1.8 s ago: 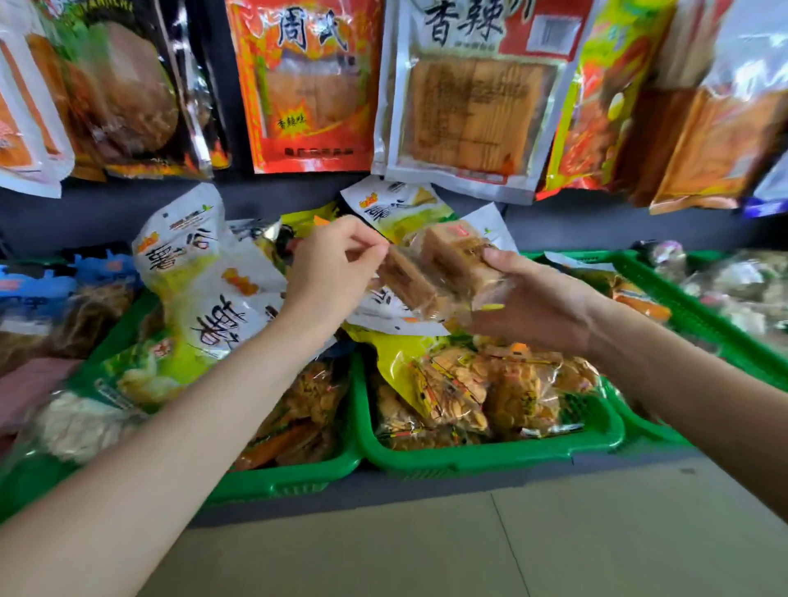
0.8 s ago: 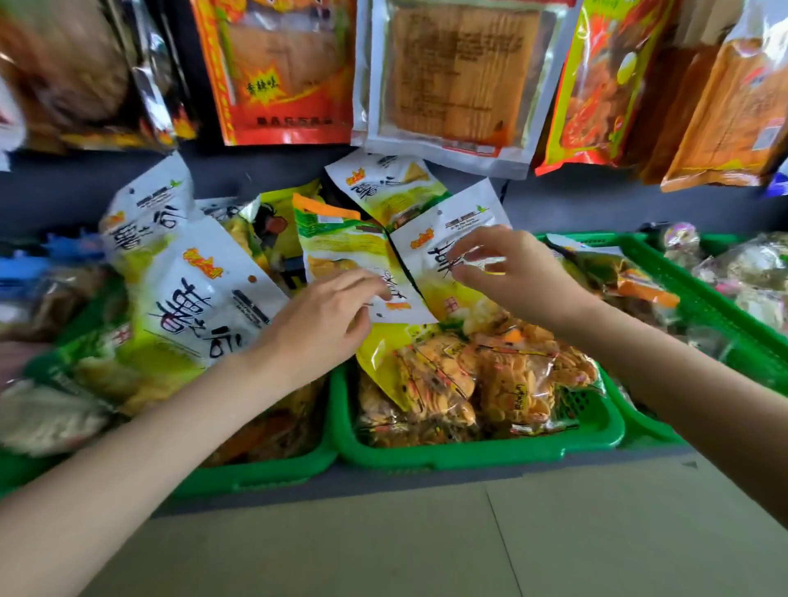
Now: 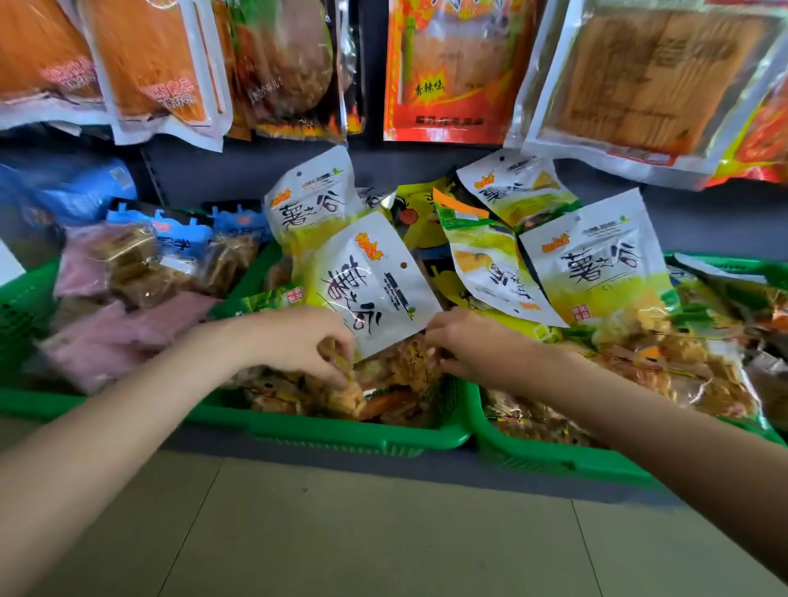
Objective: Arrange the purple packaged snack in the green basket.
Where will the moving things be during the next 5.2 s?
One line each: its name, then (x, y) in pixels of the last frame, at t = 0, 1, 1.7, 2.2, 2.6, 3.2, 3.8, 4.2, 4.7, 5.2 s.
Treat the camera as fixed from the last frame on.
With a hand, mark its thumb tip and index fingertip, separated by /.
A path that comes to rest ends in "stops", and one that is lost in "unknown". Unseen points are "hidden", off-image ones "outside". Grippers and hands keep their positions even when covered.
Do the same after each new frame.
white and green chip bag: (351, 295) (351, 295) (370, 339) (334, 214) (377, 197) (372, 209) stops
clear bag of crackers: (339, 394) (578, 336) hidden hidden hidden hidden hidden hidden hidden hidden
clear bag of crackers: (409, 366) (624, 331) hidden hidden hidden hidden hidden hidden hidden hidden
round puffed rice cake pack: (237, 360) (237, 360) (237, 360) (237, 360) (237, 360) (232, 375) (265, 316) (402, 341) (412, 351) (695, 233)
clear bag of crackers: hidden hidden hidden (283, 368) (283, 368) (283, 368) (283, 368) (283, 368) (301, 388) (594, 246)
left hand: (352, 387)/(354, 368) (548, 290)/(547, 278) (368, 337)/(364, 298) (315, 200)/(313, 196) (288, 327)/(293, 309) (254, 372)/(279, 313) (282, 308)/(290, 279) (307, 383)/(327, 340) (311, 369)/(314, 364) (545, 213)/(546, 212)
right hand: (435, 355)/(422, 347) (645, 302)/(618, 302) (449, 328)/(449, 258) (341, 291)/(355, 206) (397, 235)/(409, 209) (338, 288)/(335, 274) (366, 382)/(346, 341) (400, 326)/(426, 321) (398, 335)/(403, 315) (672, 207)/(675, 216)

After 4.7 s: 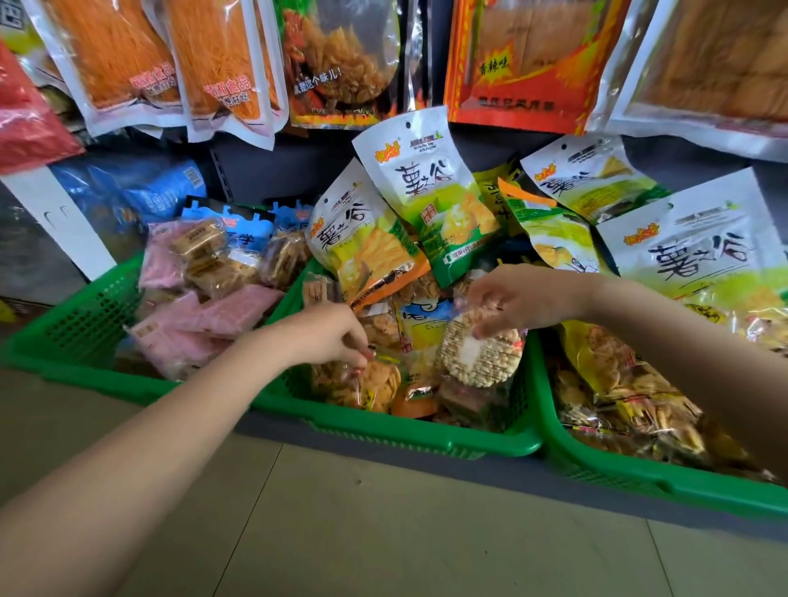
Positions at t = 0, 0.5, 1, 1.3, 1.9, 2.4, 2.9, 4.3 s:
round puffed rice cake pack: (481, 348) outside outside outside outside outside hidden hidden
clear bag of crackers: (367, 382) (715, 233) outside outside outside outside outside outside
left hand: (371, 362)/(373, 357) (641, 197)/(642, 196) outside outside outside outside outside (400, 406)/(397, 361)
right hand: (462, 331)/(465, 310) outside outside outside outside outside outside (449, 384)/(450, 357)

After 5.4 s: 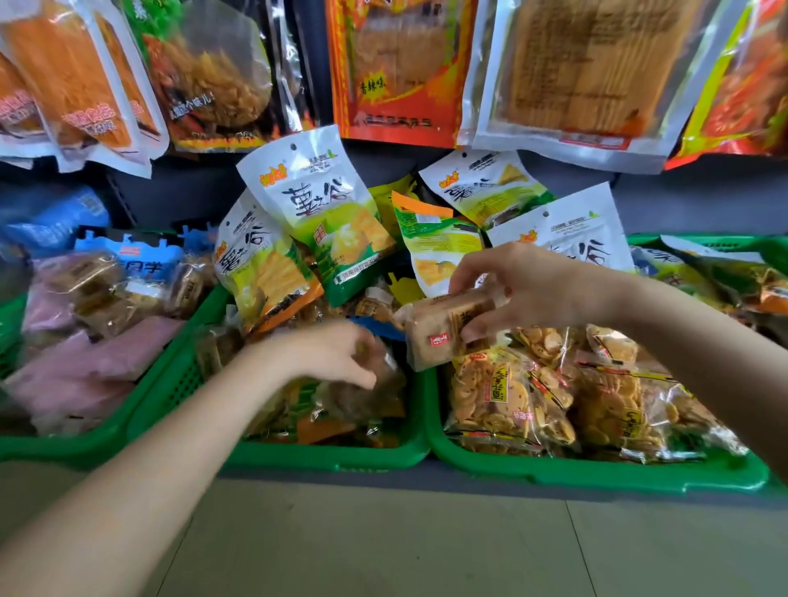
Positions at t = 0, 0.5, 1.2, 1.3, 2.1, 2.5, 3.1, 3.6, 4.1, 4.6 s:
wrapped brown cake: (446, 329) (700, 219) hidden hidden hidden hidden hidden hidden hidden hidden
wrapped brown cake: (366, 391) (657, 246) hidden hidden hidden hidden hidden hidden hidden hidden
wrapped brown cake: (218, 350) (218, 350) (218, 350) (218, 350) (212, 340) (517, 248) hidden hidden hidden hidden
small clear snack packet: hidden hidden hidden hidden hidden (387, 328) (387, 328) (387, 328) (441, 290) (506, 244)
left hand: (379, 383)/(381, 362) (599, 252)/(616, 234) (575, 259)/(592, 246) (511, 248)/(527, 238) (223, 308)/(225, 290) (443, 246)/(451, 239) (583, 322)/(594, 296) (438, 270)/(444, 243) (306, 383)/(340, 303) (351, 385)/(376, 310)
right hand: (456, 334)/(444, 298) (719, 228)/(676, 216) (662, 221)/(661, 201) (567, 205)/(565, 194) (319, 335)/(318, 296) (510, 248)/(505, 230) outside (516, 250)/(516, 217) (382, 362)/(349, 303) (501, 278)/(478, 222)

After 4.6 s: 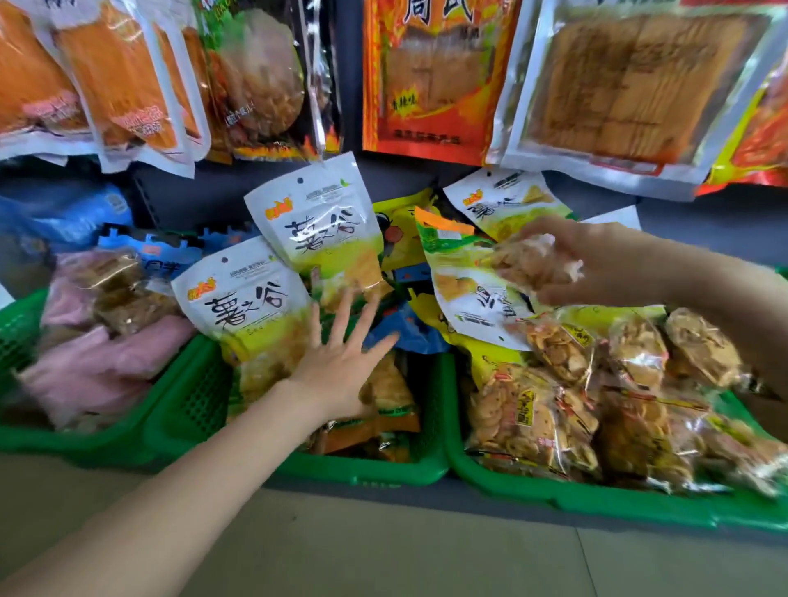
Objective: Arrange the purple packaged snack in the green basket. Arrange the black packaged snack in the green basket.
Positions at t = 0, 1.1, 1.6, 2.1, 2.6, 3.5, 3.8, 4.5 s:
white and green chip bag: (326, 236) (326, 236) (311, 253) (334, 250) (406, 367) stops
white and orange chip bag: (252, 318) (252, 318) (189, 315) (272, 332) stops
wrapped brown cake: (111, 273) (111, 273) (111, 273) (111, 273) (108, 279) (22, 300) (43, 291) (315, 187)
bunch of wrapped brown cakes: (135, 311) (135, 311) (135, 311) (135, 311) (135, 311) (73, 325) (84, 323) (353, 191)
left hand: (368, 397)/(396, 322) (338, 365)/(359, 324) (251, 333)/(201, 297) (267, 366)/(263, 317) (113, 310)/(113, 268) (2, 306)/outside (24, 297)/(26, 307) (298, 189)/(301, 192)
right hand: (530, 297)/(508, 240) (413, 331)/(401, 317) (336, 346)/(310, 279) (337, 289)/(314, 246) (198, 303)/(199, 281) (64, 328)/(88, 320) (76, 345)/(110, 326) (384, 219)/(393, 177)

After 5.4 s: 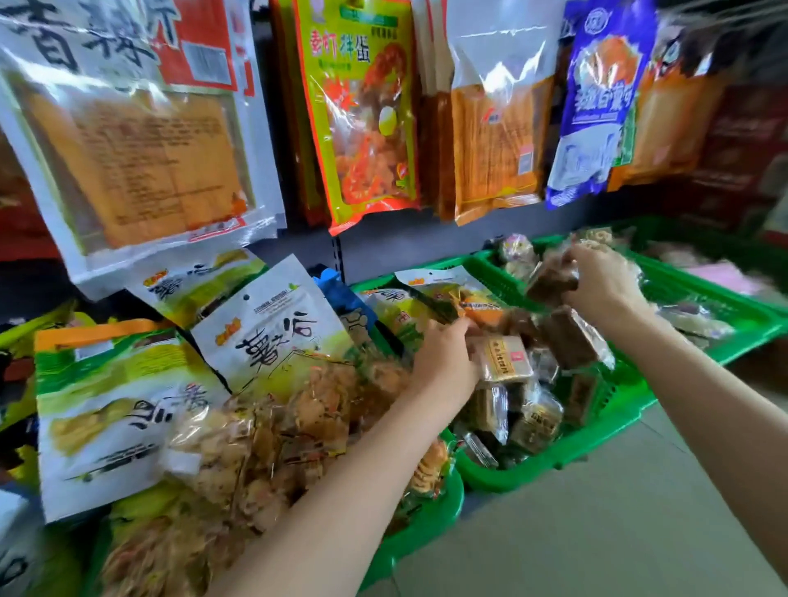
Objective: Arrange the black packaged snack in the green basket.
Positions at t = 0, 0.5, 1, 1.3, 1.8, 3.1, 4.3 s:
bunch of wrapped brown cakes: (564, 308) (561, 359) hidden hidden hidden hidden hidden
clear bag of crackers: hidden hidden hidden hidden outside outside (258, 409)
clear bag of crackers: hidden hidden hidden outside outside outside (345, 342)
left hand: (482, 346)/(478, 318) (427, 327)/(436, 297) outside outside outside outside (265, 374)/(242, 326)
right hand: (571, 293)/(567, 264) (493, 266)/(471, 262) outside outside outside outside (302, 379)/(354, 322)

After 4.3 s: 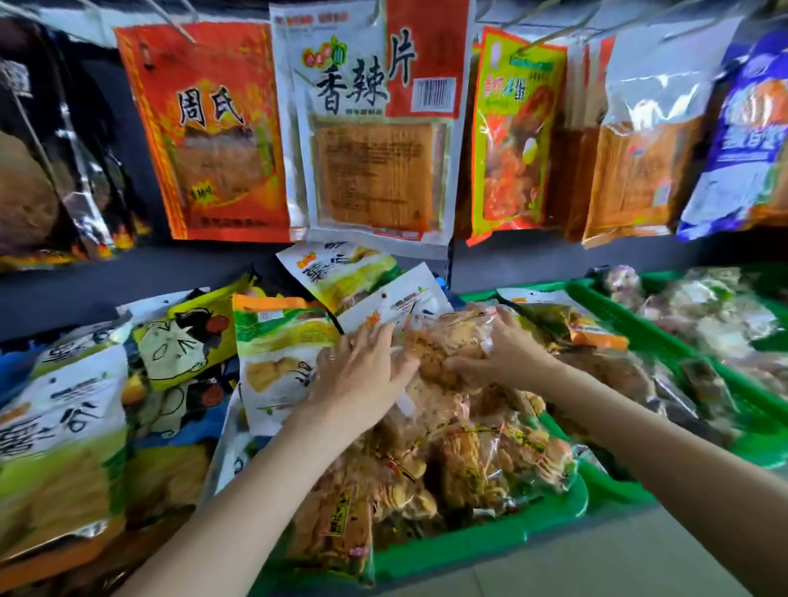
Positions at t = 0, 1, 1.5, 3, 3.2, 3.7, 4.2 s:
clear bag of crackers: (406, 382) (352, 381) (345, 398) hidden hidden hidden hidden
clear bag of crackers: (458, 342) (422, 354) (416, 366) hidden hidden hidden hidden
left hand: (419, 352)/(395, 311) (405, 423)/(403, 335) (364, 521)/(388, 393) outside outside outside outside
right hand: (440, 363)/(478, 324) (412, 403)/(421, 309) (410, 435)/(412, 322) outside outside outside outside

